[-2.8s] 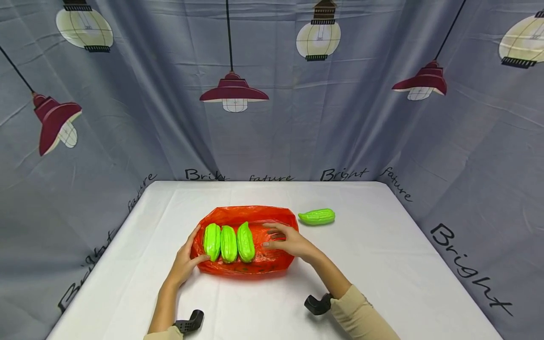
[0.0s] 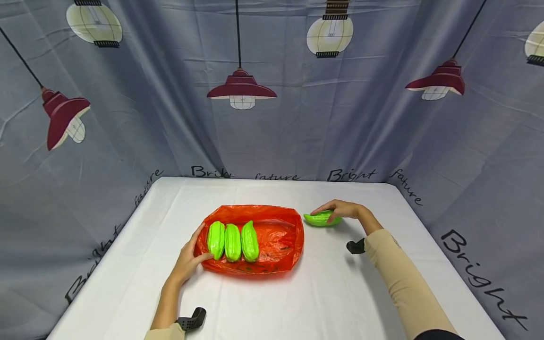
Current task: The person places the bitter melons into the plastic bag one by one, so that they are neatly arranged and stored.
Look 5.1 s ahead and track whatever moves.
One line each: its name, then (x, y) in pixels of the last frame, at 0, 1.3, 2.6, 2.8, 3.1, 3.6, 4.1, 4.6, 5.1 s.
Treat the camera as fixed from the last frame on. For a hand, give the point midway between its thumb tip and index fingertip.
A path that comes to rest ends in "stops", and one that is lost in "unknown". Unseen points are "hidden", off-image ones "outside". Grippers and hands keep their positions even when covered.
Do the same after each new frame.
green bitter melon: (322, 219) (320, 215) (296, 214) (291, 216) (283, 219) (275, 227) (268, 234) (267, 237) (265, 241)
right hand: (325, 219) (324, 215) (301, 212) (295, 214) (287, 216) (277, 223) (270, 229) (269, 232) (268, 234)

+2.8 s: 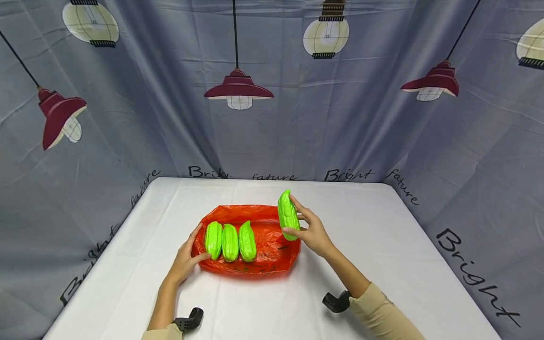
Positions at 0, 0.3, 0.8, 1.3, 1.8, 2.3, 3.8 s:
green bitter melon: (288, 215) (280, 219) (272, 226) (265, 234) (265, 237) (263, 241) (263, 242)
right hand: (293, 213) (284, 216) (274, 223) (267, 228) (266, 232) stops

